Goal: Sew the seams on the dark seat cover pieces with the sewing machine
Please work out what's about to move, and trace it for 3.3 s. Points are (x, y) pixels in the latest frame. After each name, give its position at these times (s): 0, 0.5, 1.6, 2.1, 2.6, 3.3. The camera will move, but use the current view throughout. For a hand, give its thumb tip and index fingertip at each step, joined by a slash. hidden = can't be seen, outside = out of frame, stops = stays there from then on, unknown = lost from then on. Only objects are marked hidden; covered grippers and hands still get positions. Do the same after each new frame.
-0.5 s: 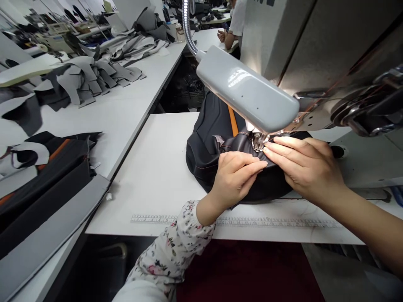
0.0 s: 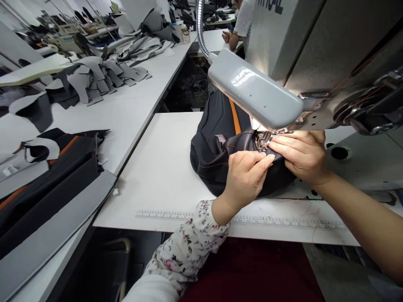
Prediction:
dark seat cover with orange stripe: (238, 143) (239, 146) (237, 163) (237, 160) (239, 160) (234, 153)
left hand: (268, 163)/(272, 157) (238, 175)/(234, 152) (318, 205)/(274, 168) (313, 204)/(271, 169) (310, 213)/(273, 168) (294, 208)/(280, 167)
right hand: (283, 146)/(268, 143) (257, 209)/(247, 209) unknown

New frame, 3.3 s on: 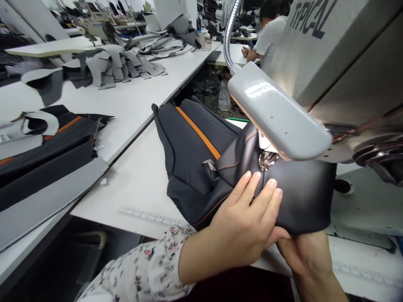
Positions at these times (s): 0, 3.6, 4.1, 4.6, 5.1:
dark seat cover with orange stripe: (234, 166) (229, 157) (222, 168) (220, 167) (228, 166)
left hand: (290, 240)/(281, 192) (218, 182)/(213, 159) (209, 146)/(187, 170) (289, 255)/(277, 199) (269, 240)/(255, 199)
right hand: (295, 199)/(283, 182) (306, 187)/(303, 181) (237, 214)/(235, 192) (258, 265)/(247, 258) (269, 248)/(258, 225)

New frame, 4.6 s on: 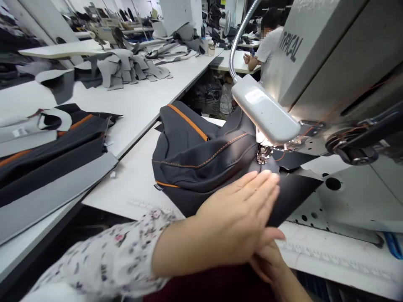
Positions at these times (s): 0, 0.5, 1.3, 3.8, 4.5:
left hand: (278, 229)/(270, 186) (263, 222)/(252, 190) (246, 206)/(257, 187) (274, 275)/(255, 207) (290, 277)/(261, 192)
right hand: (253, 245)/(244, 241) (264, 236)/(254, 217) (287, 196)/(283, 182) (278, 244)/(297, 243) (301, 220)/(280, 203)

